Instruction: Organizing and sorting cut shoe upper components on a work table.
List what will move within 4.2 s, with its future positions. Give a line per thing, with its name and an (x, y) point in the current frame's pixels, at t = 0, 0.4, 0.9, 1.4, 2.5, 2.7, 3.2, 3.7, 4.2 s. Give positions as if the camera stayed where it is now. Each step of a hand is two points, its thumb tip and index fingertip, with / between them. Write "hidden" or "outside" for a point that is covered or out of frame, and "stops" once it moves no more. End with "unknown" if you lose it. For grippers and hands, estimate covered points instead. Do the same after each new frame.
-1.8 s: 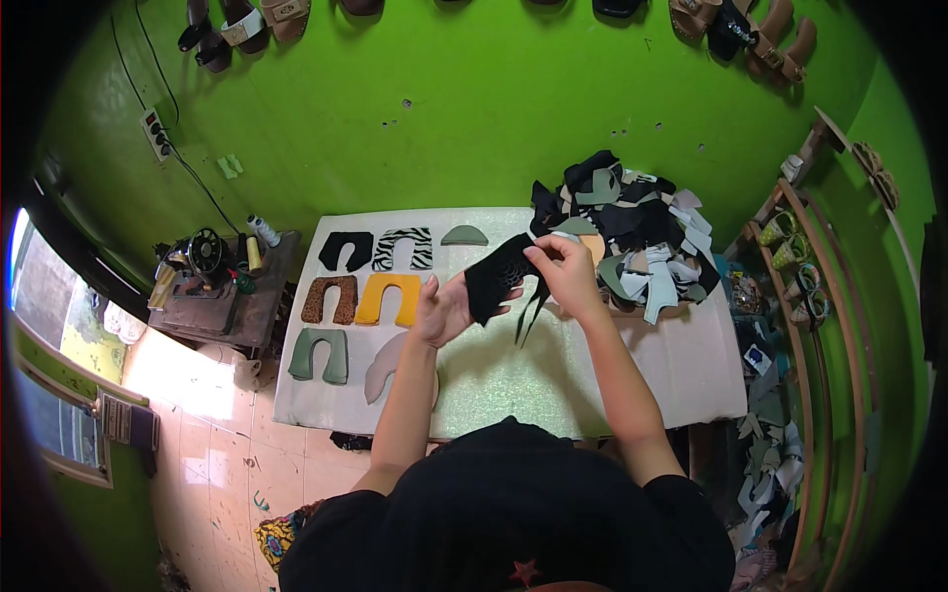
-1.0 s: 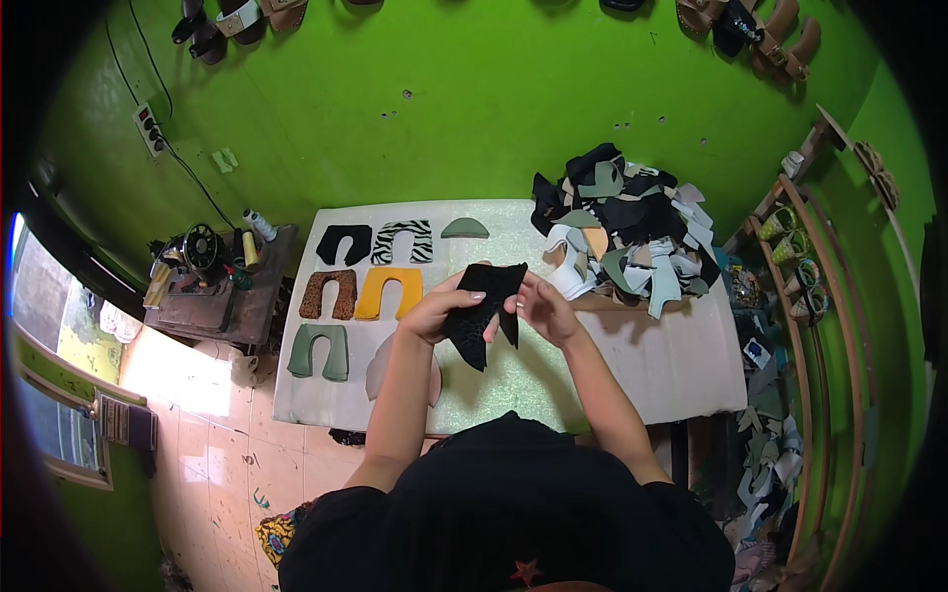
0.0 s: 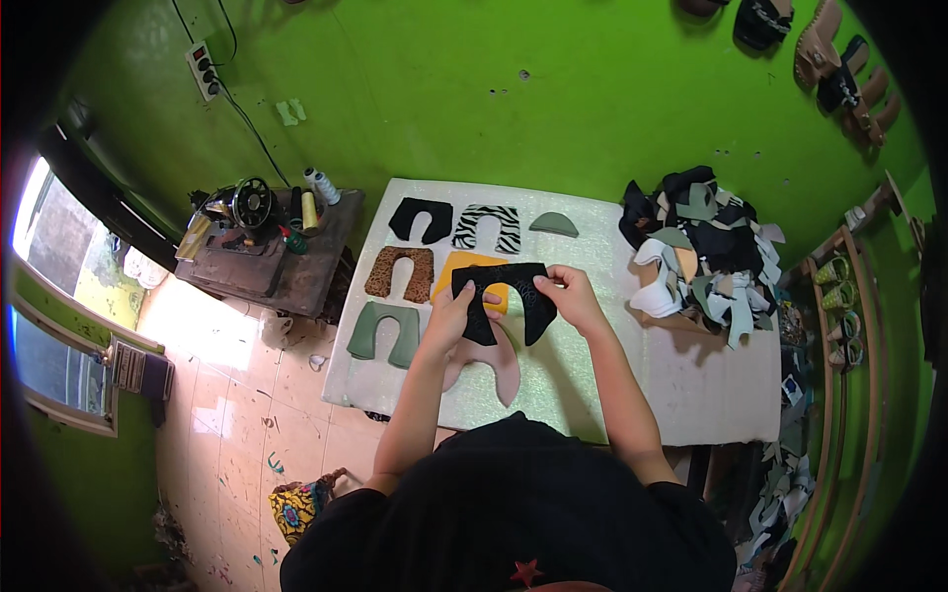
black patterned U-shaped shoe upper: (502, 284) (457, 260) (420, 208) stops
left hand: (471, 281)/(484, 282) (439, 289)/(440, 277) (401, 223)/(400, 220) (404, 223)/(396, 212) (422, 237)/(424, 210) (422, 237)/(419, 208) (521, 296)/(518, 268) (628, 326)/(633, 302) (655, 331)/(659, 318)
right hand: (535, 280)/(534, 282) (486, 257)/(489, 259) (444, 219)/(455, 211) (446, 226)/(450, 221) (432, 246)/(443, 216) (468, 264)/(479, 239) (603, 314)/(616, 300) (672, 321)/(683, 310) (708, 270)/(722, 260)

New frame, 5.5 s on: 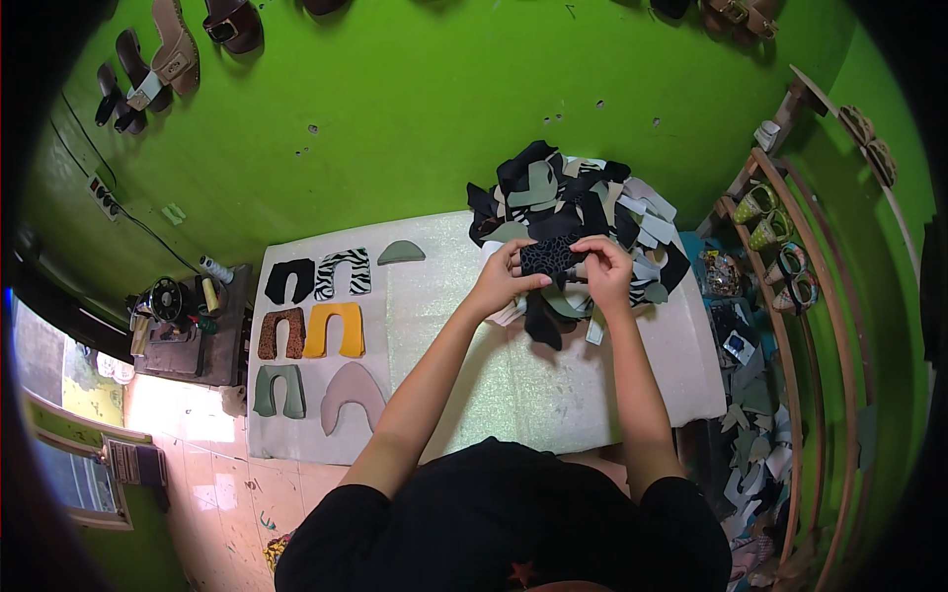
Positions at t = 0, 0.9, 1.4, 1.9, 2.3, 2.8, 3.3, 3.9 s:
black patterned U-shaped shoe upper: (551, 259) (481, 294) (461, 283) (467, 326) (481, 330) (493, 343) (483, 349) (448, 332)
black patterned U-shaped shoe upper: hidden (569, 189) (516, 326) (503, 322) (499, 314) (497, 324) (493, 334) (452, 327)
left hand: (548, 271)/(543, 259) (477, 272)/(480, 266) (453, 257)/(463, 248) (457, 280)/(491, 283) (475, 312)/(488, 284) (485, 331)/(482, 313) (479, 346)/(471, 324) (438, 347)/(446, 334)
right hand: (590, 252)/(579, 248) (564, 192)/(573, 188) (528, 326)/(515, 317) (476, 328)/(466, 324) (504, 293)/(506, 283) (500, 306)/(505, 290) (493, 322)/(494, 304) (447, 341)/(453, 319)

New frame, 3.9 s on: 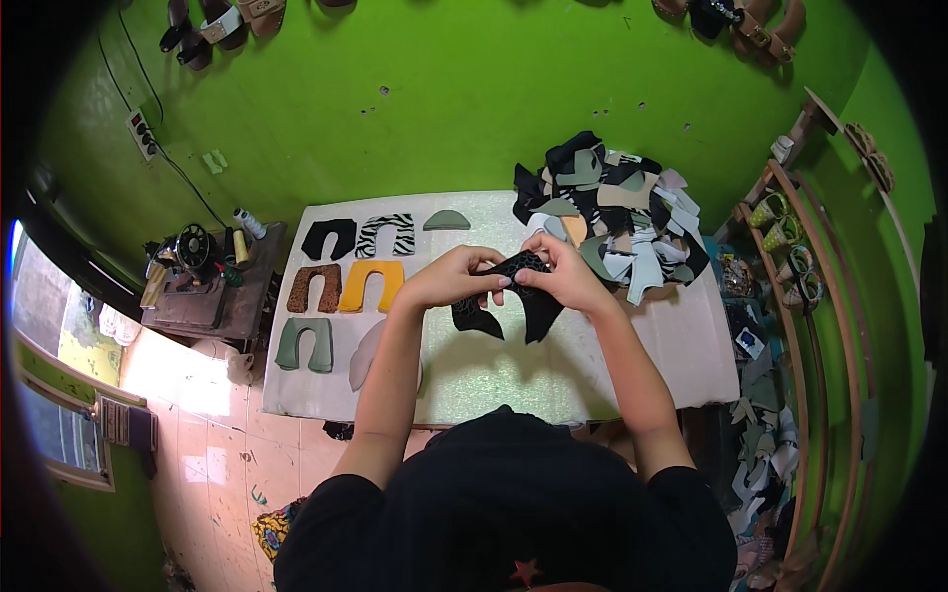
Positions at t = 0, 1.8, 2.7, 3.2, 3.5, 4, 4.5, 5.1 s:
black patterned U-shaped shoe upper: (504, 283) (342, 243) hidden hidden hidden hidden hidden hidden
black patterned U-shaped shoe upper: (511, 275) (337, 236) (330, 229) stops
left hand: (505, 283)/(511, 275) (325, 257)/(328, 258) (321, 243)/(315, 234) (336, 257)/(337, 233) (336, 250)/(336, 229) (384, 285)/(384, 271) (488, 311)/(493, 298) (536, 291)/(539, 279)
right hand: (513, 279)/(518, 263) (357, 235)/(366, 227) (349, 255)/(356, 236) (345, 260)/(350, 234) (356, 276)/(355, 252) (454, 310)/(458, 294) (531, 304)/(537, 287) (629, 240)/(624, 216)

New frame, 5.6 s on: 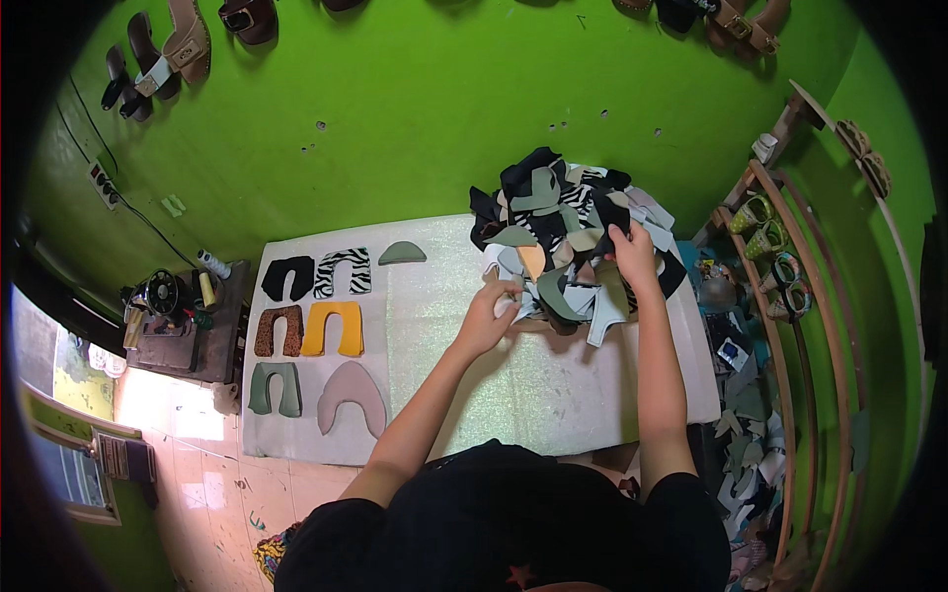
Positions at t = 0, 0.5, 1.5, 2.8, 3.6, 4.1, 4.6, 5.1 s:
black patterned U-shaped shoe upper: (609, 222) (512, 268) (467, 291) (447, 319) (448, 351) (409, 335) (358, 337) (328, 349)
black patterned U-shaped shoe upper: hidden hidden (538, 191) (472, 274) (449, 339) (408, 325) (350, 335) (319, 347)
left hand: (521, 309)/(520, 289) (515, 268)/(518, 265) (466, 286)/(461, 273) (392, 281)/(455, 270) (460, 334)/(461, 317) (363, 344)/(401, 307) (333, 346)/(352, 341) (313, 343)/(325, 347)
right hand: (609, 228)/(608, 229) (567, 215)/(574, 208) (544, 198)/(543, 190) (521, 275)/(518, 264) (501, 304)/(491, 288) (453, 323)/(451, 314) (390, 344)/(383, 325) (347, 342)/(346, 350)

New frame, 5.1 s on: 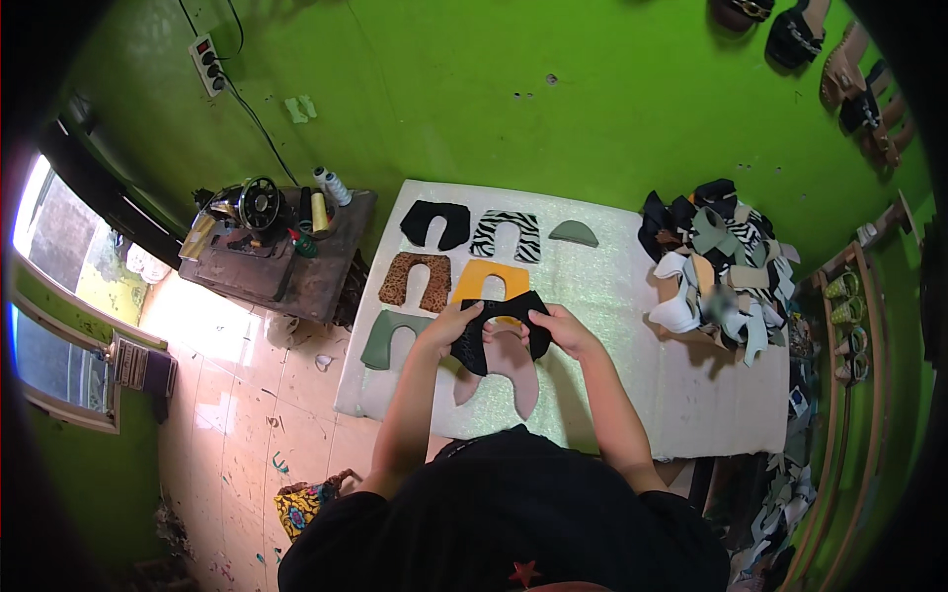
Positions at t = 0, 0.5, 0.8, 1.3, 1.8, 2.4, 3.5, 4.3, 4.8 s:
black patterned U-shaped shoe upper: (499, 314) (458, 258) (440, 222) hidden hidden hidden hidden hidden hidden
black patterned U-shaped shoe upper: (501, 311) (457, 252) (440, 215) stops
sage green U-shaped shoe upper: hidden hidden hidden hidden hidden (712, 231) (712, 231) (705, 229) (738, 265)
left hand: (481, 303)/(489, 310) (438, 275)/(445, 261) (414, 229)/(415, 228) (412, 225)/(410, 215) (429, 242)/(418, 214) (437, 243)/(421, 219) (663, 350)/(666, 331) (707, 357)/(713, 336) (718, 278)/(707, 248)
right hand: (529, 312)/(523, 320) (482, 262)/(484, 265) (463, 231)/(475, 223) (457, 224)/(463, 218) (441, 249)/(448, 226) (487, 269)/(490, 253) (723, 323)/(729, 315) (710, 228)/(720, 224) (733, 255)/(733, 252)

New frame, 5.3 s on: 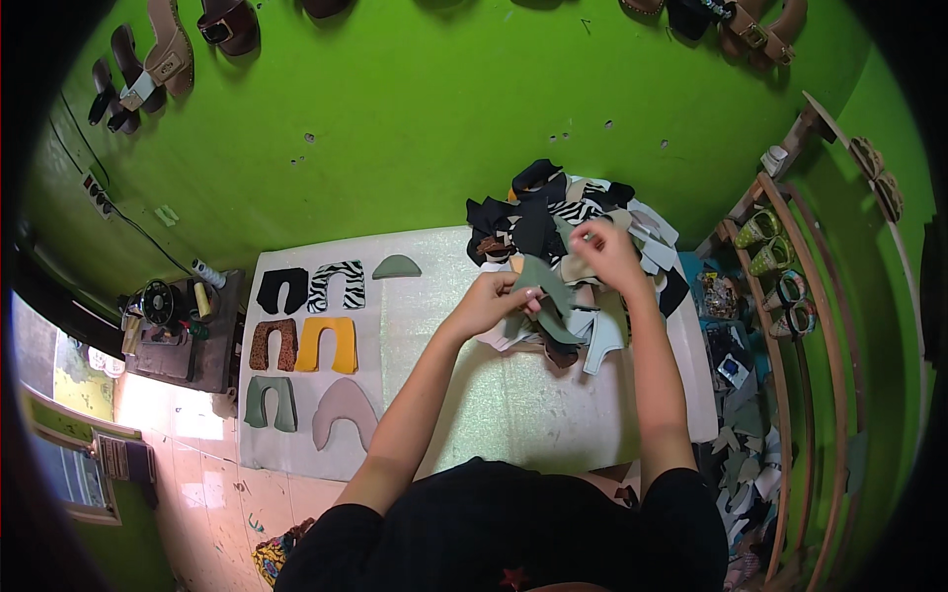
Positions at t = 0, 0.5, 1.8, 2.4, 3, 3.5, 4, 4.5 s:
sage green U-shaped shoe upper: (542, 289) (490, 318) (407, 348) (343, 362) (330, 361) (315, 398) (324, 396) (313, 397)
sage green U-shaped shoe upper: hidden (611, 235) (436, 346) (380, 372) (379, 311) (403, 296) (336, 337) (341, 346)
left hand: (533, 292)/(539, 295) (499, 289)/(505, 291) (403, 330)/(413, 308) (355, 346)/(355, 315) (348, 364)/(335, 334) (324, 376)/(335, 351) (306, 347)/(310, 316) (314, 371)/(317, 330)
right hand: (574, 246)/(578, 239) (621, 222)/(622, 216) (436, 325)/(424, 305) (365, 338)/(361, 333) (386, 300)/(393, 280) (401, 295)/(410, 281) (321, 347)/(326, 317) (332, 348)/(347, 325)

